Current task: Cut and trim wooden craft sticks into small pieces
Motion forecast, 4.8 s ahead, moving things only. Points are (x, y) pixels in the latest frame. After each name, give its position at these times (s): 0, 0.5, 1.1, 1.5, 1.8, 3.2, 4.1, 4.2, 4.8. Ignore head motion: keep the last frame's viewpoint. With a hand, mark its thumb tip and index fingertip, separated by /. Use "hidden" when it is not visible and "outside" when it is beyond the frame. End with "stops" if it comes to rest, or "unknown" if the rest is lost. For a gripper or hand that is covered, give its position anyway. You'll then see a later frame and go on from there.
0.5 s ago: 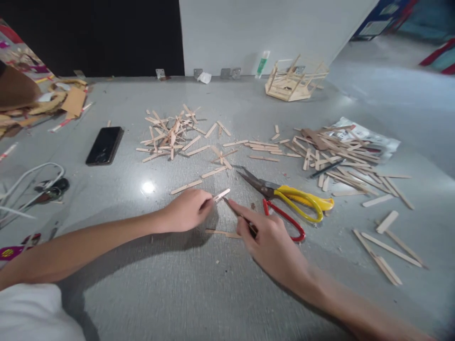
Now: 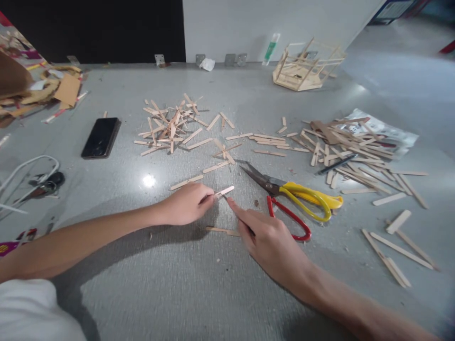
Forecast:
gold craft knife: (245, 224) (253, 218) (251, 219) (252, 219) (251, 219) (248, 220) (245, 221) (245, 222) (256, 214)
notched wooden craft stick: (223, 192) (224, 198) (224, 198) (224, 198) (224, 198) (223, 200) (223, 204) (224, 204) (228, 199)
left hand: (214, 198)/(202, 210) (217, 203)/(200, 205) (215, 202)/(199, 206) (216, 202)/(198, 207) (215, 203)/(199, 207) (216, 207)/(199, 207) (215, 209)/(199, 207) (215, 210)/(198, 209) (217, 201)/(200, 212)
right hand: (241, 220)/(226, 200) (266, 212)/(241, 198) (265, 211)/(240, 200) (267, 212)/(240, 201) (260, 210)/(240, 201) (260, 213)/(241, 202) (261, 218)/(239, 205) (264, 220)/(239, 206) (262, 209)/(247, 201)

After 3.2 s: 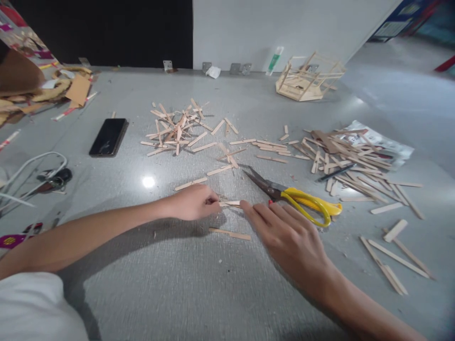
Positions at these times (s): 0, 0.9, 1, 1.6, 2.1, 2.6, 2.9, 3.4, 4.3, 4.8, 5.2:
gold craft knife: (251, 223) (248, 224) (248, 224) (259, 217) (267, 219) (282, 217) (281, 224) (277, 222) (265, 221) (256, 220) (252, 225)
notched wooden craft stick: (227, 203) (228, 206) (228, 206) (232, 201) (246, 222) (245, 209) (238, 208) (251, 207) (250, 191) (230, 195) (230, 195)
left hand: (220, 208)/(204, 208) (219, 211)/(204, 208) (219, 211)/(203, 210) (222, 203)/(205, 213) (246, 214)/(223, 240) (265, 225)/(261, 229) (256, 221)/(249, 229) (262, 228)/(251, 233) (236, 198)/(230, 210) (223, 197)/(215, 206) (223, 198)/(215, 206)
right hand: (263, 216)/(245, 206) (264, 222)/(243, 208) (267, 223)/(242, 209) (265, 212)/(251, 204) (242, 223)/(245, 208) (254, 212)/(248, 227) (248, 216)/(240, 223) (251, 217)/(257, 234) (266, 224)/(256, 211) (251, 216)/(239, 206) (249, 219)/(238, 204)

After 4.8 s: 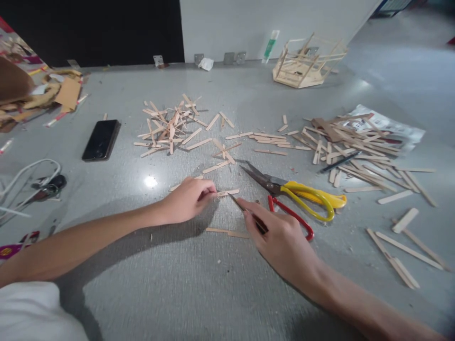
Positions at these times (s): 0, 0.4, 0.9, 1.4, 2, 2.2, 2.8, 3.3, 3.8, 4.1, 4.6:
right hand: (249, 214)/(236, 204) (246, 217)/(235, 202) (246, 218)/(234, 204) (263, 221)/(236, 202) (244, 214)/(229, 202) (246, 212)/(231, 203) (254, 218)/(232, 201) (253, 212)/(232, 200) (250, 213)/(231, 201) (263, 216)/(237, 199) (245, 212)/(230, 200)

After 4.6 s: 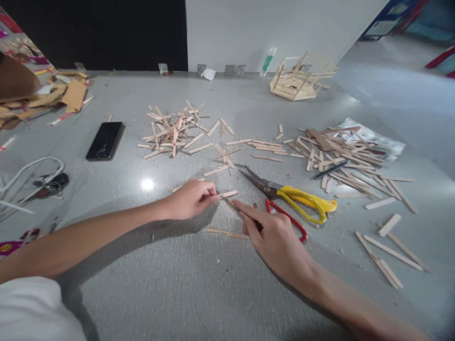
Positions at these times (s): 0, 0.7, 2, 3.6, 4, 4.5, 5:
gold craft knife: (249, 218) (270, 247) (251, 233) (248, 216) (246, 222) (267, 214) (260, 217)
notched wooden craft stick: (225, 195) (231, 180) (231, 187) (228, 194) (228, 191) (226, 183) (228, 167)
left hand: (220, 198)/(210, 205) (226, 198)/(216, 204) (222, 201)/(214, 211) (221, 202)/(211, 211) (221, 200)/(209, 209) (220, 193)/(213, 205) (222, 190)/(222, 200)
right hand: (244, 213)/(230, 202) (267, 226)/(245, 205) (244, 225)/(232, 200) (238, 213)/(224, 199) (237, 216)/(224, 199) (257, 212)/(245, 190) (254, 216)/(247, 189)

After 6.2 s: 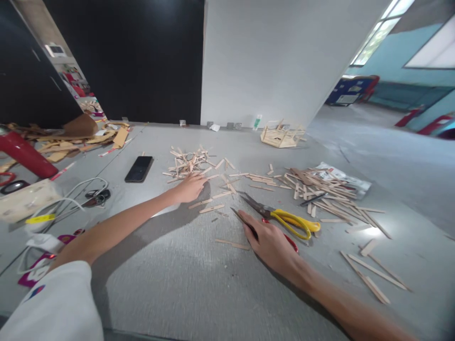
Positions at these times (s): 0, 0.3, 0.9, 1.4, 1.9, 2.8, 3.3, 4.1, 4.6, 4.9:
gold craft knife: (247, 224) (247, 226) (243, 227) (240, 228) (247, 220) (254, 206) (251, 213) (248, 210) stops
plain wooden craft stick: (220, 164) (220, 164) (221, 161) (215, 172) (222, 170) (231, 227) (235, 228) (234, 234) (237, 238) (237, 233)
notched wooden craft stick: (233, 243) (233, 243) (233, 243) (233, 243) (238, 226) (247, 206) stops
black pencil: (313, 199) (313, 199) (313, 199) (313, 199) (313, 199) (313, 199) (313, 199) (313, 202) (295, 207) (264, 231)
left hand: (201, 186)/(207, 184) (205, 189)/(206, 180) (225, 168)/(223, 163) (218, 174)/(216, 169) (214, 175)/(219, 174) (222, 226)/(228, 230) (218, 230)/(224, 234) (231, 224)/(216, 228) (220, 246)/(226, 238) (223, 242)/(228, 233)
right hand: (247, 225)/(235, 211) (247, 225)/(234, 212) (244, 227)/(234, 214) (238, 241)/(234, 221) (245, 221)/(245, 224) (257, 212)/(246, 202) (253, 210)/(242, 202) (310, 191)/(323, 206) (282, 194)/(274, 190) (250, 221)/(242, 218)

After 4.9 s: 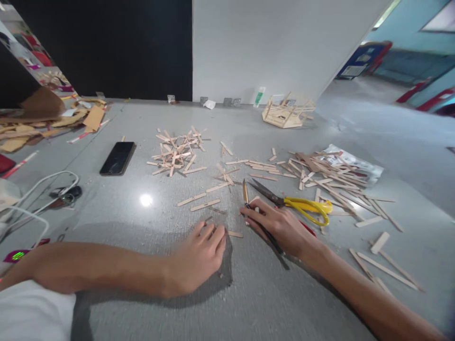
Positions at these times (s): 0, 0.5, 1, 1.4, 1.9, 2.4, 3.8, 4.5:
plain wooden craft stick: (234, 234) (232, 232) (233, 231) (229, 231) (230, 228) (233, 215) hidden hidden
black pencil: (265, 231) (279, 237) (281, 238) (260, 227) (287, 219) (282, 228) (292, 183) hidden
left hand: (218, 245)/(224, 234) (222, 249)/(224, 239) (222, 247)/(225, 237) (222, 250)/(225, 238) (223, 243)/(226, 238) (203, 229)/(218, 230) (189, 175)/(188, 178) (192, 178)/(189, 181)
right hand: (249, 219)/(240, 214) (259, 211)/(249, 208) (242, 219)/(248, 230) (222, 221)/(237, 236) (246, 198)/(256, 216) (244, 207)/(255, 223) (279, 176)/(281, 176) unknown

